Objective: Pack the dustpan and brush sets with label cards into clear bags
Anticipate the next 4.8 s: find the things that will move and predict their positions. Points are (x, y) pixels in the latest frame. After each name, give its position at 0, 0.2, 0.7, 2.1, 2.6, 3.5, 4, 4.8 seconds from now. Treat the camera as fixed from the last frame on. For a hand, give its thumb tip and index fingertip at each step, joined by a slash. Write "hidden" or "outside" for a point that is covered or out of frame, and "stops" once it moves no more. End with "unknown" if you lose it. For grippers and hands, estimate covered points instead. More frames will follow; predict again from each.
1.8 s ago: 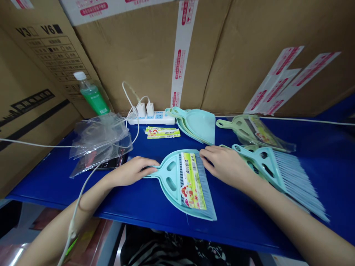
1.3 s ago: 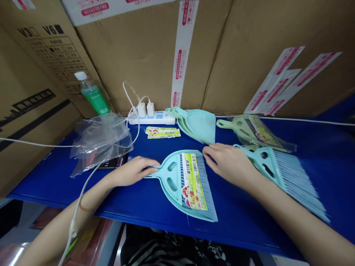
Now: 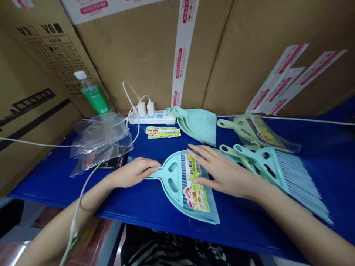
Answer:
light blue dustpan and brush set: (183, 183) (184, 183) (183, 184) (188, 182) (191, 179) (203, 171) (202, 170) (197, 177)
yellow-green label card: (195, 183) (197, 183) (196, 184) (201, 183) (204, 180) (220, 172) (218, 172) (212, 179)
clear plastic bag: (101, 139) (101, 139) (101, 139) (96, 138) (96, 138) (108, 144) (134, 163) (142, 168)
left hand: (160, 169)/(164, 175) (159, 168)/(165, 172) (128, 142)/(134, 136) (126, 147)/(127, 149) (124, 147)/(127, 148) (150, 156)/(150, 158) (170, 199)/(171, 198) (164, 185)/(166, 186)
right hand: (191, 181)/(183, 153) (191, 169)/(184, 152) (194, 158)/(187, 151) (204, 150)/(196, 154) (210, 152)/(193, 151) (218, 137)/(209, 145) (218, 136)/(211, 144) (214, 143)/(206, 151)

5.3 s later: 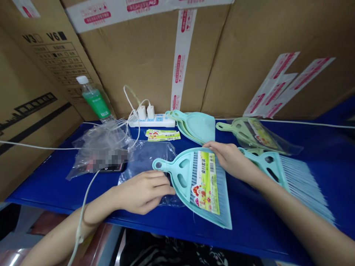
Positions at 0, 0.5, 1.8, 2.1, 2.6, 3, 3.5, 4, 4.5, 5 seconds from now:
light blue dustpan and brush set: (192, 180) (192, 185) (188, 186) (187, 178) (182, 185) (181, 187) (178, 178) (173, 170) (172, 167) (173, 167)
yellow-green label card: (206, 182) (207, 186) (202, 187) (200, 179) (195, 186) (193, 188) (190, 180) (188, 172) (187, 168) (187, 167)
clear plastic bag: (150, 171) (151, 168) (157, 179) (160, 177) (161, 182) (164, 185) (168, 181) (177, 177) (182, 174) (182, 173)
left hand: (163, 194)/(175, 197) (159, 189)/(176, 193) (150, 162)/(149, 168) (150, 160)/(146, 170) (150, 160)/(147, 168) (151, 158)/(144, 169) (146, 155)/(140, 166) (139, 154)/(138, 164) (136, 155)/(136, 162) (136, 154)/(135, 160)
right hand: (209, 147)/(202, 155) (207, 150)/(200, 158) (205, 149)/(199, 158) (209, 147)/(201, 154) (201, 151)/(196, 156) (199, 152)/(192, 153) (200, 153)/(193, 149) (203, 160)/(195, 144) (204, 163)/(192, 143) (197, 171)/(205, 179)

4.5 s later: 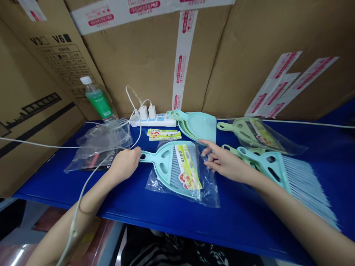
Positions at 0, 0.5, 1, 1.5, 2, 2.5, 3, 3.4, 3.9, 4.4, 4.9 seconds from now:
yellow-green label card: (187, 167) (188, 166) (188, 167) (187, 167) (186, 166) (185, 166) (184, 167) (184, 167) (182, 171) (179, 175) (179, 175)
clear plastic bag: (182, 173) (183, 172) (183, 172) (183, 172) (182, 172) (183, 172) (182, 172) (182, 172) (183, 175) (181, 180) (181, 181)
left hand: (138, 153)/(137, 161) (138, 153)/(136, 158) (137, 153)/(136, 157) (138, 153)/(136, 157) (137, 153)/(136, 157) (137, 153)/(136, 157) (137, 152)/(136, 155) (162, 178)/(165, 172) (159, 183)/(165, 189) (150, 177)/(156, 184) (161, 209)/(159, 192)
right hand: (204, 162)/(193, 143) (197, 169)/(205, 178) (196, 177)/(206, 182) (195, 178)/(200, 183) (191, 174)/(183, 160) (196, 174)/(194, 156) (196, 176)/(195, 158) (202, 155)/(201, 157) (204, 152)/(198, 150) (207, 160)/(198, 158) (210, 167)/(209, 171)

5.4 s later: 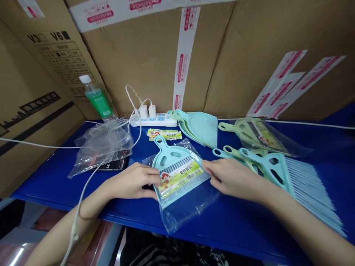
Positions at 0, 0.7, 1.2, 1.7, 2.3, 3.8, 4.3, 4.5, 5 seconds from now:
light blue dustpan and brush set: (176, 167) (174, 164) (174, 161) (174, 160) (177, 161) (180, 163) stops
yellow-green label card: (179, 177) (178, 173) (177, 170) (176, 169) (177, 171) stops
clear plastic bag: (180, 183) (179, 177) (178, 173) (177, 172) (179, 174) (181, 168) stops
left hand: (164, 197)/(157, 191) (161, 203)/(160, 193) (152, 189)/(157, 188) (148, 187)/(154, 188) (151, 186)/(155, 190) (157, 171)/(155, 176) (156, 170)/(156, 174) (152, 168)/(154, 171) (152, 172)/(154, 176)
right hand: (215, 174)/(212, 179) (214, 177)/(210, 180) (211, 177)/(203, 177) (205, 182)/(211, 181) (204, 164)/(205, 166) (202, 179)/(213, 185) (203, 177)/(204, 179) (205, 176)/(198, 174) (204, 174)/(196, 172)

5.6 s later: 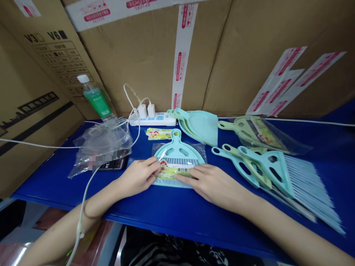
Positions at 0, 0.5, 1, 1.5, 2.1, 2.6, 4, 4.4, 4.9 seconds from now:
left hand: (154, 171)/(155, 177) (157, 174)/(161, 178) (168, 182)/(176, 175) (168, 179)/(174, 176) (158, 176)/(163, 176) (151, 174)/(153, 178) (155, 167)/(152, 175) (155, 168)/(151, 176) (160, 174)/(161, 174)
right hand: (191, 180)/(175, 177) (193, 181)/(181, 177) (188, 179)/(178, 173) (190, 180)/(177, 174) (209, 179)/(192, 179) (217, 175)/(203, 180) (205, 173)/(203, 174) (205, 169)/(202, 167) (194, 172)/(196, 175)

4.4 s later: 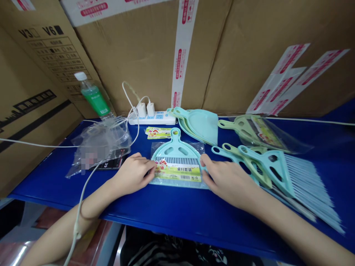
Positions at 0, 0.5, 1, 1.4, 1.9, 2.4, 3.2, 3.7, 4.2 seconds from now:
left hand: (154, 167)/(150, 175) (159, 173)/(160, 173) (160, 179)/(168, 175) (160, 178)/(168, 175) (158, 179)/(172, 175) (158, 178)/(172, 175) (158, 178)/(173, 175) (158, 180)/(172, 175) (153, 175)/(159, 176)
right hand: (205, 169)/(202, 166) (194, 171)/(195, 175) (202, 172)/(205, 180) (203, 171)/(212, 178) (205, 173)/(208, 177) (206, 176)/(206, 177) (197, 174)/(187, 175) (206, 173)/(194, 180) (212, 171)/(204, 179)

